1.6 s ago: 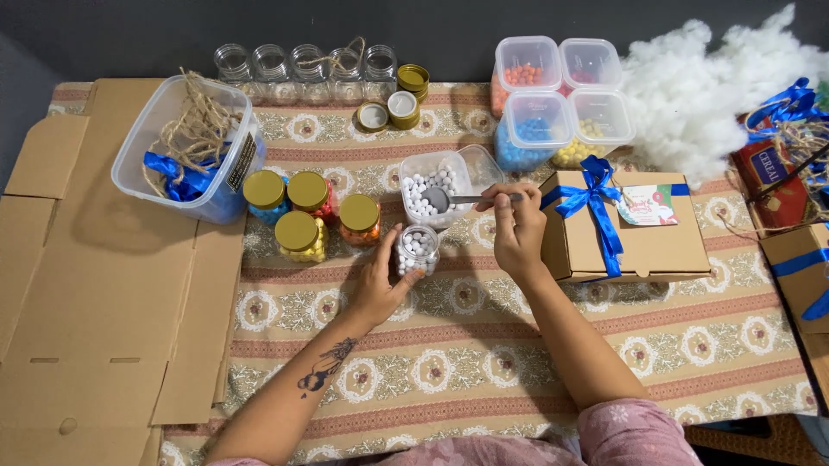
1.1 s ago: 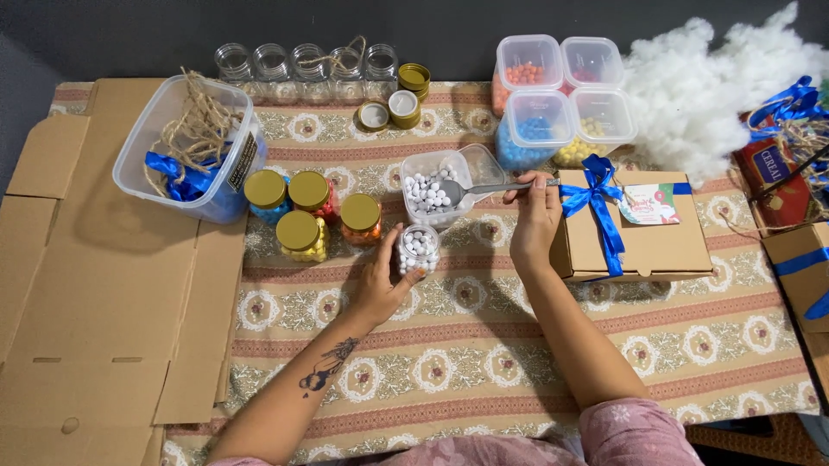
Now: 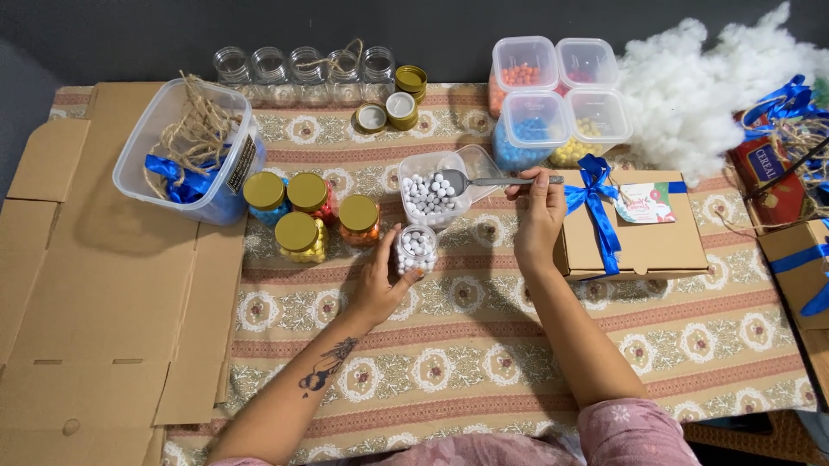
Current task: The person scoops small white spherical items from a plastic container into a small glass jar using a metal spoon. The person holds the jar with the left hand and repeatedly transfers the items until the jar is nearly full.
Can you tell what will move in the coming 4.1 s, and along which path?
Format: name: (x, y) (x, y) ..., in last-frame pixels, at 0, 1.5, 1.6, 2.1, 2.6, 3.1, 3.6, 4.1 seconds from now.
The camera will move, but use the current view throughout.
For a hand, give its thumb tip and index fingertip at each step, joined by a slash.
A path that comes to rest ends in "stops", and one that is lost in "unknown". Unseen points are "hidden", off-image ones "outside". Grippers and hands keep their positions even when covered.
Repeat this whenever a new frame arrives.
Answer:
metal spoon: (495, 181) (471, 195) (478, 191) (488, 197) (481, 213) (470, 203) (484, 191) (479, 207)
right hand: (545, 175)/(526, 176) (522, 182)/(499, 185) (530, 181)/(508, 183) (549, 185)/(527, 187) (531, 223)/(504, 216) (513, 194)/(490, 198) (539, 184)/(517, 184) (544, 198)/(519, 200)

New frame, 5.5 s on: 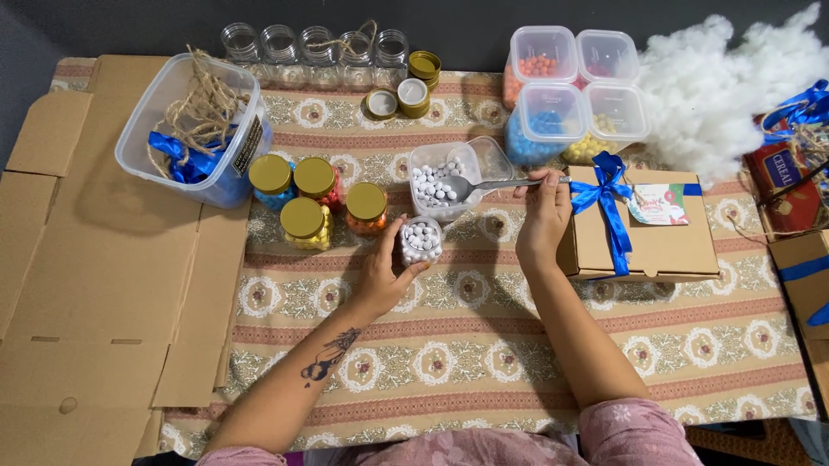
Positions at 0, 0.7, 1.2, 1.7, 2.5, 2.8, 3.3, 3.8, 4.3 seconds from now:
metal spoon: (499, 184) (489, 211) (466, 197) (484, 183) (490, 186) (489, 186) (506, 193) (485, 213) (477, 189)
right hand: (558, 176)/(536, 175) (551, 206)/(520, 207) (487, 207)/(477, 207) (529, 195)/(503, 193) (537, 183)/(513, 184) (543, 179)/(520, 180) (568, 182)/(543, 185) (541, 214)/(514, 213) (517, 187)/(500, 190)

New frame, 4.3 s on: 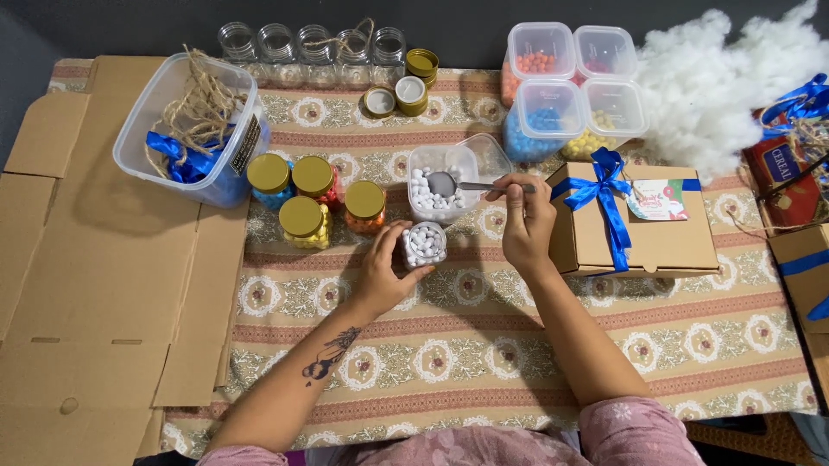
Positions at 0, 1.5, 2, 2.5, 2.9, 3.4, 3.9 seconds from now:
metal spoon: (477, 186) (500, 194) (481, 191) (500, 185) (505, 192) (503, 200) (490, 217)
right hand: (516, 184)/(499, 187) (565, 202)/(536, 196) (521, 185)/(498, 188) (555, 174)/(533, 176) (566, 176)/(543, 182) (567, 186)/(540, 192) (545, 224)/(515, 221)

